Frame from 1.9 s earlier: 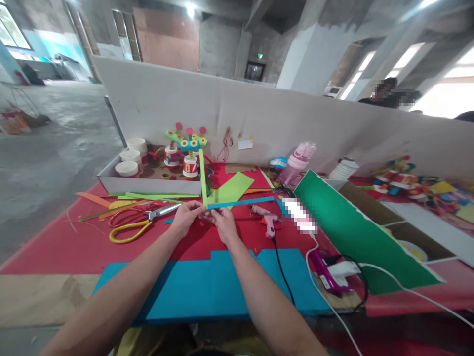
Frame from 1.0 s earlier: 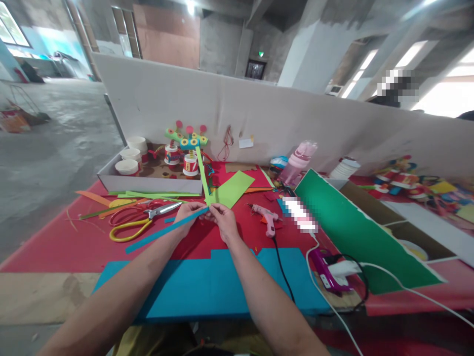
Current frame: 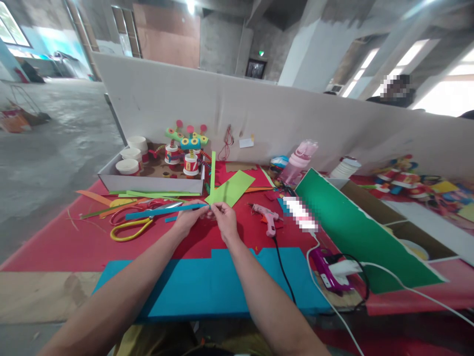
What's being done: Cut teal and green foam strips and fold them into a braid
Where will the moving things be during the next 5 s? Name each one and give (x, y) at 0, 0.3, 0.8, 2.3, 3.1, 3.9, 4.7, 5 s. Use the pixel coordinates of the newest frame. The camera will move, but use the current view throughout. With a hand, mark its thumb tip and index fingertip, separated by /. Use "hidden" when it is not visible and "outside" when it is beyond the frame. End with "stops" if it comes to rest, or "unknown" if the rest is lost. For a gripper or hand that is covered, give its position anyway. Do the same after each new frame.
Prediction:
teal foam strip: (166, 211) (167, 205) (167, 205) (174, 187) (189, 179) (199, 177) stops
lime green foam strip: (213, 176) (215, 176) (218, 176) (239, 179) (243, 188) (244, 195) stops

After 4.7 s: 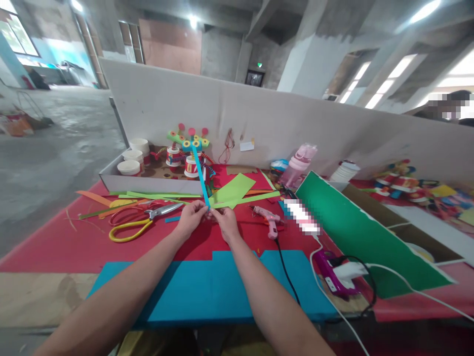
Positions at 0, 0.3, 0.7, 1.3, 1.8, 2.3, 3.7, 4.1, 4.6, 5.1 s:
teal foam strip: (201, 177) (200, 178) (203, 172) (209, 175) (207, 177) (203, 176) (240, 185) (250, 202) (250, 208) (245, 198)
lime green foam strip: (246, 200) (248, 199) (249, 204) (250, 212) (252, 213) (249, 210) (178, 185) (194, 173) (195, 173) (189, 177)

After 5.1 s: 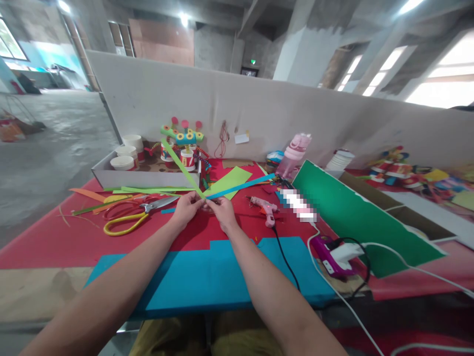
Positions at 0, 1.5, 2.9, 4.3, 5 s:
teal foam strip: (241, 187) (241, 190) (238, 181) (172, 219) (185, 188)
lime green foam strip: (183, 168) (186, 163) (187, 166) (193, 165) (217, 162)
left hand: (208, 200)/(200, 204) (206, 196)/(200, 202) (206, 197)/(202, 199) (209, 201)/(204, 204) (214, 204)/(211, 203)

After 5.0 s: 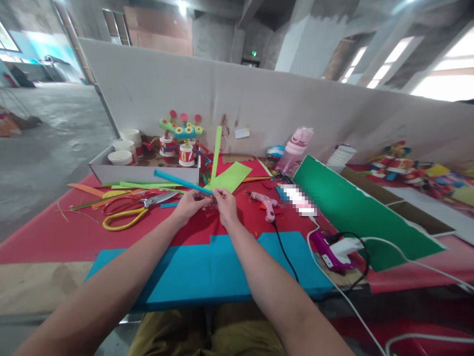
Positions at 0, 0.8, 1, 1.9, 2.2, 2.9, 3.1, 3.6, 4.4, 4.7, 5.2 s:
teal foam strip: (184, 183) (165, 181) (165, 181) (191, 162) (193, 160) (195, 166) (198, 163) (199, 164) (197, 164) (200, 163) (213, 157)
lime green foam strip: (216, 156) (223, 160) (214, 169) (238, 181) (237, 181) (236, 181) (240, 186) (239, 186) (237, 187) (165, 200) (172, 190)
left hand: (214, 199)/(211, 199) (207, 191)/(202, 196) (208, 191)/(202, 197) (208, 193)/(202, 197) (207, 193)/(202, 198) (207, 193)/(203, 197) (207, 194)/(204, 197) (208, 194)/(205, 197) (207, 194)/(204, 196) (209, 195)/(205, 196) (211, 196)/(210, 195)

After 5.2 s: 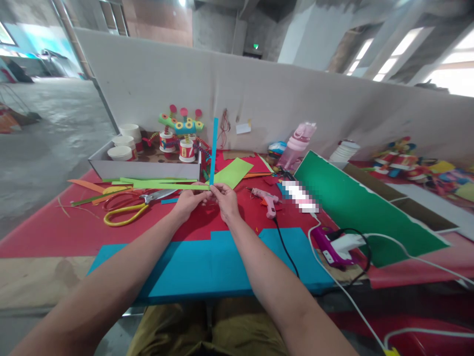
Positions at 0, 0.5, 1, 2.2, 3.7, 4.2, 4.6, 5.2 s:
teal foam strip: (214, 152) (229, 168) (236, 174) (245, 181) (239, 180) (238, 179) (234, 177) (241, 185)
lime green foam strip: (172, 186) (172, 168) (191, 156) (196, 159) (197, 165) (199, 168) (197, 167) (203, 167)
left hand: (212, 192)/(210, 191) (206, 190)/(201, 194) stops
right hand: (210, 186)/(212, 186) (207, 189)/(211, 192) (208, 188)/(211, 190) (208, 186)/(209, 190) stops

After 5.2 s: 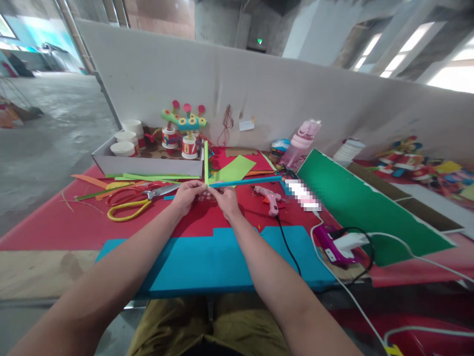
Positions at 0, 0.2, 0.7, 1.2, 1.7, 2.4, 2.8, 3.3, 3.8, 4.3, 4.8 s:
teal foam strip: (244, 182) (244, 182) (245, 187) (243, 192) (179, 195) (178, 169) (190, 164) stops
lime green foam strip: (206, 163) (207, 161) (208, 154) (209, 156) (205, 155) (225, 156) (229, 168) stops

